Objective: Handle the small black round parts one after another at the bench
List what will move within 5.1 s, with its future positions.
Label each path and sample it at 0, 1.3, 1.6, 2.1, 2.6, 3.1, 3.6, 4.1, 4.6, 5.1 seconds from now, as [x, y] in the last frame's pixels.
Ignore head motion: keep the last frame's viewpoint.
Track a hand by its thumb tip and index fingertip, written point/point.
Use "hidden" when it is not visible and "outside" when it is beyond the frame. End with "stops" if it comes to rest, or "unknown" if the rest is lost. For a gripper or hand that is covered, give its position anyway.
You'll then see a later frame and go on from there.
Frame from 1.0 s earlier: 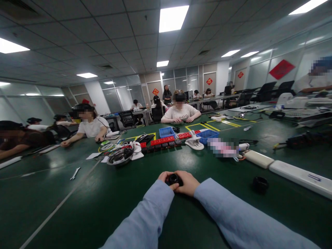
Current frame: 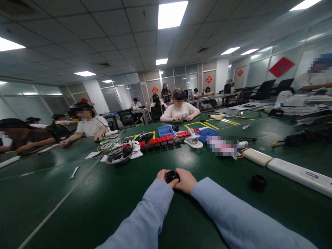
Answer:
right hand: [173, 184]/[175, 178] [174, 183]/[176, 177] [174, 191]/[172, 180] [174, 190]/[173, 181] [173, 185]/[175, 177] [175, 190]/[174, 181] stops

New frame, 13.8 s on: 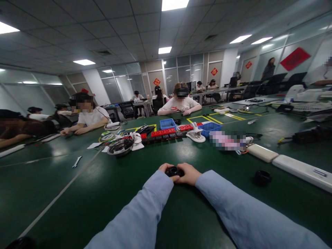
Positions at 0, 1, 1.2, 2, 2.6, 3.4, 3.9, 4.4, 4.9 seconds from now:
left hand: [177, 177]/[173, 167] [177, 179]/[174, 169] [177, 174]/[172, 166] [174, 170]/[168, 160] [163, 158]/[161, 169] [160, 157]/[163, 168] [173, 173]/[173, 161] [175, 175]/[174, 167] [175, 173]/[171, 167]
right hand: [175, 180]/[177, 174] [177, 183]/[174, 175] [174, 177]/[177, 171] [172, 181]/[173, 159] [181, 159]/[183, 169] [180, 159]/[180, 167] [182, 176]/[173, 165] [177, 179]/[174, 173] [173, 180]/[172, 168]

